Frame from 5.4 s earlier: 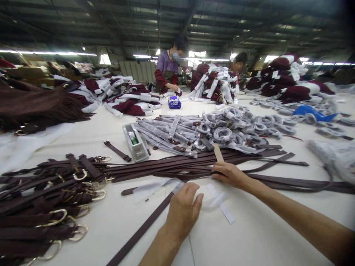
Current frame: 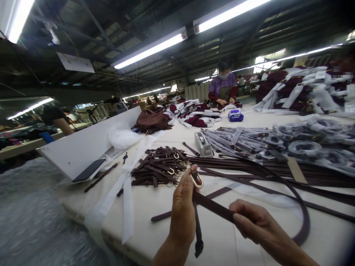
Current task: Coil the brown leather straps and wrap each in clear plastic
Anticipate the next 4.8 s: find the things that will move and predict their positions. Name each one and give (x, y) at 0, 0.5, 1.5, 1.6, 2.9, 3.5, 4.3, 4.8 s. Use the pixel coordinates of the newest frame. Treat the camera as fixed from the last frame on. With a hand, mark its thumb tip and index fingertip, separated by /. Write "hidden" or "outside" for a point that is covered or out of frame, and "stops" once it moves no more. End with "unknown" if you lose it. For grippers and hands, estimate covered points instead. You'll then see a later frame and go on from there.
long brown leather strap: (297, 197) (306, 196) (295, 191) (295, 191) (276, 174) (277, 177) (271, 177) (276, 175)
short brown strap with gold buckle: (196, 211) (207, 211) (230, 216) (231, 218) (231, 224) (235, 222) (235, 213) (216, 222)
left hand: (186, 176)/(193, 168) (195, 180)/(198, 175) (240, 208)/(240, 204) (243, 204)/(243, 204) (245, 212)/(243, 209) (249, 209)/(245, 209) (243, 203)/(241, 205) (254, 236)/(251, 230)
right hand: (233, 214)/(234, 223) (243, 213)/(243, 222) (228, 218)/(220, 192) (232, 202)/(223, 195) (261, 200)/(256, 197) (260, 206)/(255, 200) (253, 214)/(247, 202) (258, 195)/(253, 193)

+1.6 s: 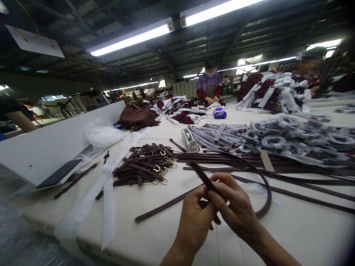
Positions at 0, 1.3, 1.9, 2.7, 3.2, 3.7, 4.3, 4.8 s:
long brown leather strap: (265, 181) (251, 166) (252, 169) (247, 169) (251, 167) (261, 176) (259, 183) (267, 201)
short brown strap with gold buckle: (211, 211) (211, 216) (215, 213) (216, 205) (198, 216) (196, 172) (196, 178) (211, 195)
left hand: (222, 196)/(222, 197) (225, 203)/(223, 200) (227, 200)/(224, 201) (223, 195)/(221, 197) (231, 224)/(229, 219) (217, 196)/(223, 197) (224, 204)/(221, 195) (231, 216)/(235, 211)
right hand: (212, 196)/(204, 189) (238, 191)/(234, 188) (237, 196)/(234, 191) (231, 204)/(226, 194) (235, 186)/(232, 185) (219, 206)/(212, 202) (233, 215)/(236, 228) (229, 201)/(233, 211)

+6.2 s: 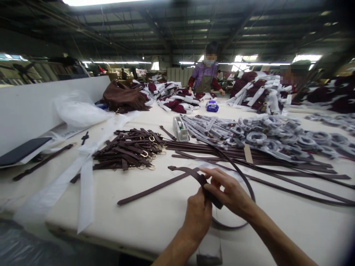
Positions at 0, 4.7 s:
long brown leather strap: (248, 186) (277, 177)
short brown strap with gold buckle: (191, 172) (184, 174)
clear plastic sleeve: (211, 166) (196, 203)
left hand: (207, 197)/(214, 194) (189, 197)/(191, 209)
right hand: (208, 185)/(203, 176) (197, 200)/(194, 193)

